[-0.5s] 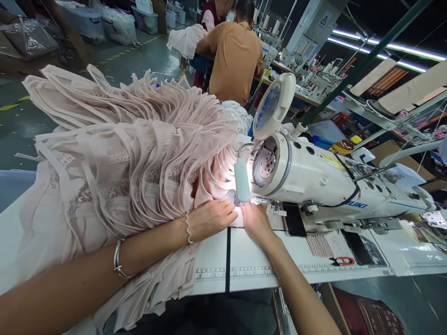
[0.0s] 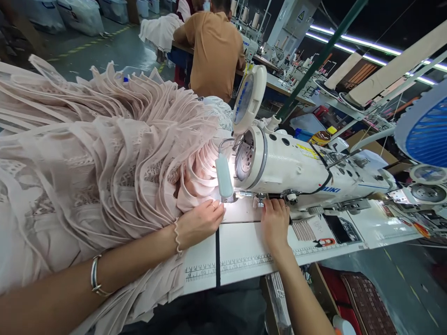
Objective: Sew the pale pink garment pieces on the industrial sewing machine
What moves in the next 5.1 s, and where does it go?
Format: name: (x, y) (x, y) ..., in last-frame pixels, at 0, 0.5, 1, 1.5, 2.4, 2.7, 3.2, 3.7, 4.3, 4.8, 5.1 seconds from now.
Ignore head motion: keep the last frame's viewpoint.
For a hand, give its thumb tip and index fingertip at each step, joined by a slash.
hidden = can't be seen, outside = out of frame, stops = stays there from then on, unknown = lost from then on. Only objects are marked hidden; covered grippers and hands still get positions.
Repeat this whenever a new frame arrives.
pale pink lace garment piece: (191, 194) (193, 195) (193, 195) (198, 193) (197, 191) (198, 190) (197, 190) (196, 188) (194, 187) (193, 179) (194, 179)
left hand: (218, 214)/(223, 211) (220, 220)/(226, 210) (218, 215)/(225, 205) (213, 210)/(228, 204) (218, 208)/(220, 210) (225, 214)/(229, 209) (224, 216)/(230, 206) (224, 211)/(230, 205) (223, 208)/(227, 206) (215, 201)/(216, 205) (218, 201)/(215, 204)
right hand: (264, 205)/(259, 203) (238, 205)/(233, 208) (245, 208)/(236, 210) (232, 207)/(231, 206) (229, 211)/(225, 201) (235, 207)/(225, 200) (241, 206)/(226, 200) stops

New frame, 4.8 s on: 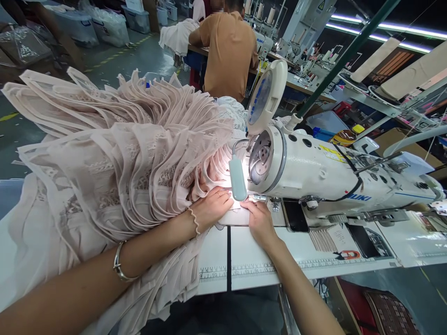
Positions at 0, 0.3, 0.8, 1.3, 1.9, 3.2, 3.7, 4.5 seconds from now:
left hand: (228, 203)/(228, 206) (230, 203)/(228, 206) (233, 209)/(234, 210) (234, 210)/(231, 215) (233, 209)/(229, 213) (224, 208)/(234, 206) (230, 206)/(239, 199) (233, 196)/(234, 191)
right hand: (252, 208)/(237, 201) (253, 210)/(238, 201) (244, 211)/(239, 211) (244, 208)/(239, 213) (251, 216)/(238, 211) (251, 215)/(237, 214) (252, 211)/(237, 206) (253, 210)/(241, 198)

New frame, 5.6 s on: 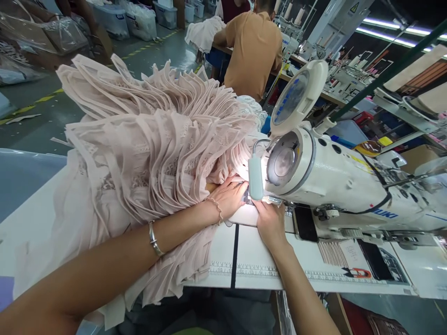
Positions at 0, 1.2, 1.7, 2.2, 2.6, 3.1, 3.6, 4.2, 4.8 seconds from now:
pale pink lace garment piece: (226, 170) (227, 167) (228, 164) (228, 161) hidden hidden hidden hidden hidden
pale pink lace garment piece: hidden hidden hidden (201, 173) (202, 189) (210, 196) (209, 195) (207, 190) (211, 183)
left hand: (246, 199)/(245, 196) (242, 198)/(244, 195) (237, 184)/(240, 184) (231, 202)/(234, 210) (201, 215)/(195, 219) (210, 243)/(235, 247) (213, 222)/(213, 221) (221, 222)/(233, 218) (228, 206)/(231, 209)
right hand: (265, 210)/(250, 198) (259, 209)/(249, 196) (260, 207)/(250, 197) (254, 207)/(247, 202) (214, 229)/(219, 221) (239, 215)/(234, 215) (226, 236)/(226, 228) (245, 210)/(245, 197) (250, 218)/(244, 214)

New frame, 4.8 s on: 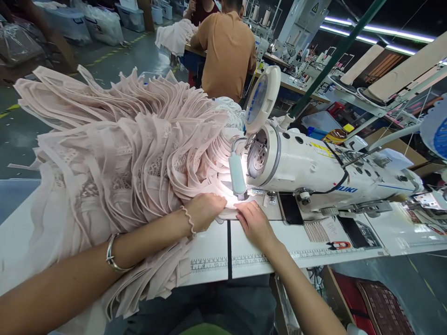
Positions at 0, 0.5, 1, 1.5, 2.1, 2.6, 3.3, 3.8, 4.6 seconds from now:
pale pink lace garment piece: (199, 185) (199, 186) (197, 186) (193, 197) (208, 198) (205, 192) (202, 201) stops
left hand: (218, 205)/(221, 207) (215, 208)/(222, 205) (217, 210)/(222, 206) (230, 213)/(231, 207) (236, 215)/(237, 208) unknown
right hand: (240, 213)/(234, 209) (240, 215)/(233, 211) (243, 215)/(233, 210) (261, 208)/(260, 207) (249, 211)/(246, 207) (241, 199)/(239, 206) (243, 202)/(241, 207) (242, 213)/(238, 201) (252, 204)/(237, 194)

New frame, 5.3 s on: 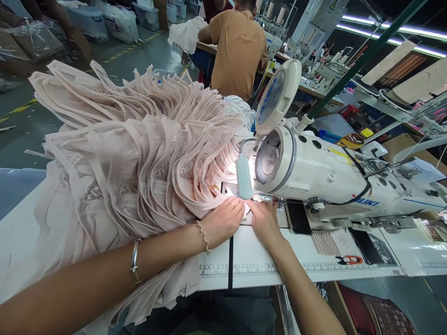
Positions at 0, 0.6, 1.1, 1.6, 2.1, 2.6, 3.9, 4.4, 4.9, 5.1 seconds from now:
pale pink lace garment piece: (204, 199) (203, 195) (198, 189) stops
left hand: (239, 214)/(245, 205) (239, 209)/(242, 206) (232, 204)/(233, 208) unknown
right hand: (255, 207)/(242, 198) (254, 206)/(241, 196) (257, 208)/(242, 200) (256, 208)/(243, 201) (247, 210)/(243, 209) (250, 206)/(247, 210) (255, 212)/(241, 211) (254, 213)/(241, 208) (254, 211)/(240, 201) (254, 211)/(239, 199)

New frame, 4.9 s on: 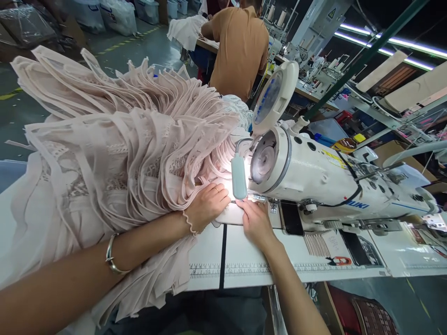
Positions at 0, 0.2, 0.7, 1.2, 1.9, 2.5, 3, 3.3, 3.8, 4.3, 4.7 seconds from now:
pale pink lace garment piece: (191, 188) (192, 189) (198, 190) (198, 186) (190, 187) (189, 188) (189, 189) (189, 189) (186, 187) (191, 193) (195, 197)
right hand: (248, 211)/(235, 201) (248, 211)/(233, 199) (250, 207)/(240, 195) (251, 205)/(240, 206) (251, 207)/(237, 196) (249, 207)/(236, 196) (250, 208)/(236, 196) (244, 203)/(235, 201) (266, 210)/(261, 208) (250, 212)/(243, 214) (250, 208)/(245, 208)

